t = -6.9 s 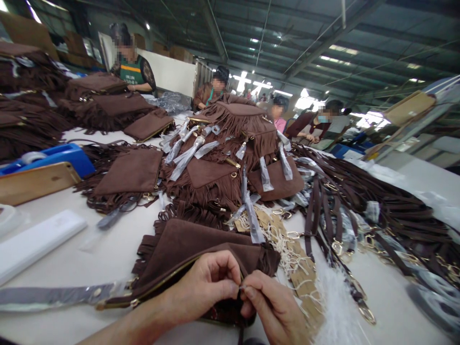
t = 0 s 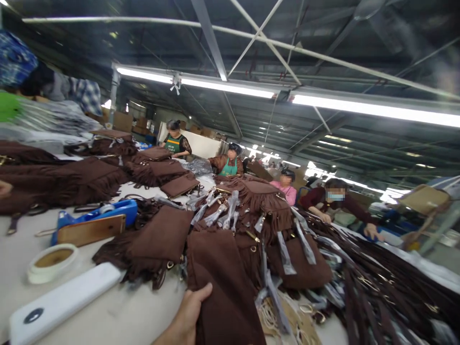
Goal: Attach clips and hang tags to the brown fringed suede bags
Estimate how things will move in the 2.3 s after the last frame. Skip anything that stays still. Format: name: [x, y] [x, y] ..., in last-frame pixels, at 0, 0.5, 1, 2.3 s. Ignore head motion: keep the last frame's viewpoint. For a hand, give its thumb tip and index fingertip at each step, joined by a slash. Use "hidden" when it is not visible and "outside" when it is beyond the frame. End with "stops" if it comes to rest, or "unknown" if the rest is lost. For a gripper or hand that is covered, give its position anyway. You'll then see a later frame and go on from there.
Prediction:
brown fringed suede bag: [224, 292] [201, 305] [198, 329] outside
left hand: [213, 282]/[213, 288] [187, 321]/[184, 306] [164, 323]/[172, 274] [228, 260]/[236, 262]

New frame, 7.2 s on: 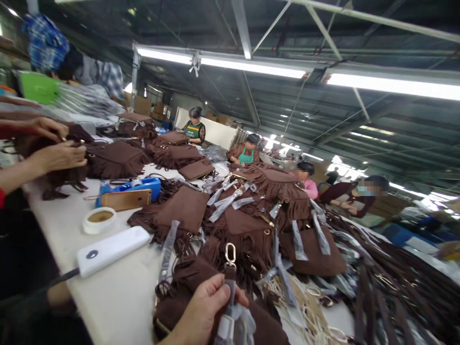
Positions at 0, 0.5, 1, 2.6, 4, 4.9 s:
brown fringed suede bag: [198, 297] [198, 297] [198, 297] outside [237, 343] [249, 319]
coiled plastic-wrapped strap with gold clips: [234, 321] [235, 312] [253, 307] outside hidden outside
left hand: [234, 284]/[238, 298] [242, 281]/[243, 305] [259, 305]/[268, 293] [250, 333]/[243, 339] [213, 300]/[218, 306] [213, 286]/[231, 282]

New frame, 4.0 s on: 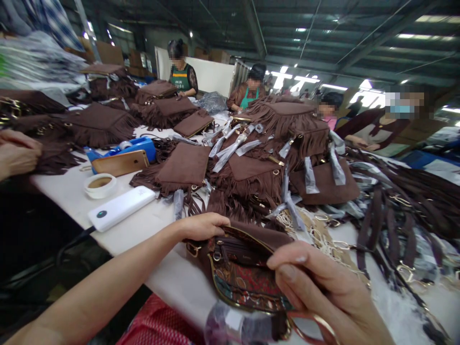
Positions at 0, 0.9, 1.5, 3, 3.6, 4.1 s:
brown fringed suede bag: [248, 261] [257, 245] [252, 245] [259, 254] [252, 239] [249, 237]
left hand: [222, 235]/[227, 239] [219, 225]/[237, 220] [213, 245]/[226, 248] unknown

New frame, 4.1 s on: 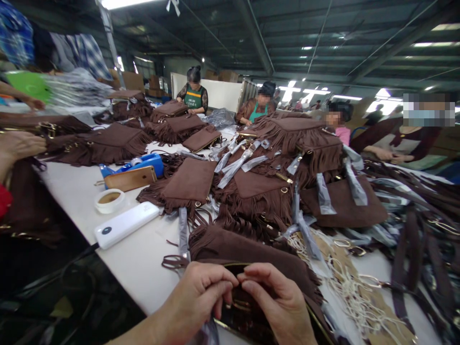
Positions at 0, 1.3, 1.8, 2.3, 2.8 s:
left hand: [231, 285]/[236, 300] [232, 293]/[232, 282] [234, 287]/[241, 301] [228, 294]/[236, 290] [228, 300]/[238, 292]
right hand: [241, 281]/[242, 277] [242, 279]/[242, 287] [240, 279]/[236, 287] [236, 287]/[235, 300] [234, 290]/[234, 306]

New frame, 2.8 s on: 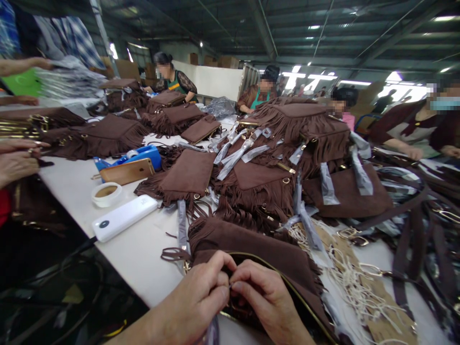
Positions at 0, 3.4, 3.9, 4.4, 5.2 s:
brown fringed suede bag: [255, 261] [253, 267] [255, 265] [251, 276] [240, 262]
left hand: [227, 292]/[236, 284] [207, 287]/[218, 296] [240, 298]/[250, 304] [168, 273]/[189, 267] [187, 253]/[187, 264]
right hand: [233, 281]/[233, 297] [269, 342]/[249, 317] [342, 335]/[325, 304] [213, 310]/[199, 300] [238, 264]/[228, 265]

